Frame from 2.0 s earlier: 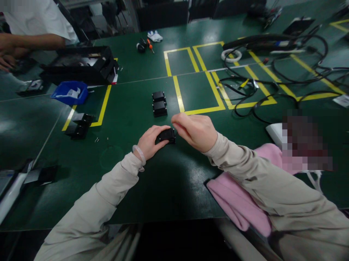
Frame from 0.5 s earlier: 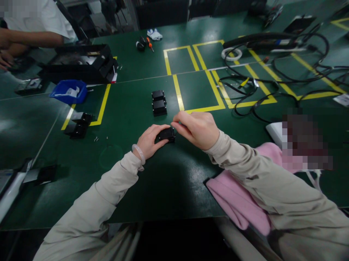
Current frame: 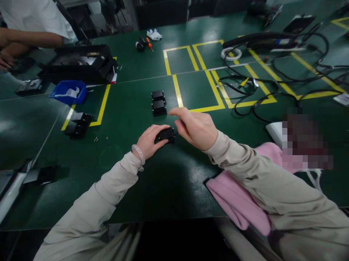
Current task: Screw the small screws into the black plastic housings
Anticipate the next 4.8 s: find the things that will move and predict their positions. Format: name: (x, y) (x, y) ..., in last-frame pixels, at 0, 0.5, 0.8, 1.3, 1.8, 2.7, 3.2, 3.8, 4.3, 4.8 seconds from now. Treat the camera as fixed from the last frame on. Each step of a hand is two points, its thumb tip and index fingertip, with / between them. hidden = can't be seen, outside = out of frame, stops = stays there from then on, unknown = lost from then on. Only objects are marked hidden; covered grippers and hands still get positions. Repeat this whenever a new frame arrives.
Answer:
right hand: (176, 121)/(170, 115) (173, 123)/(172, 120) (173, 123)/(171, 120) (173, 123)/(171, 120) (172, 123)/(172, 121) (176, 120)/(172, 119) (173, 123)/(172, 120) (176, 121)/(171, 117) (173, 124)/(173, 122) (177, 120)/(171, 117)

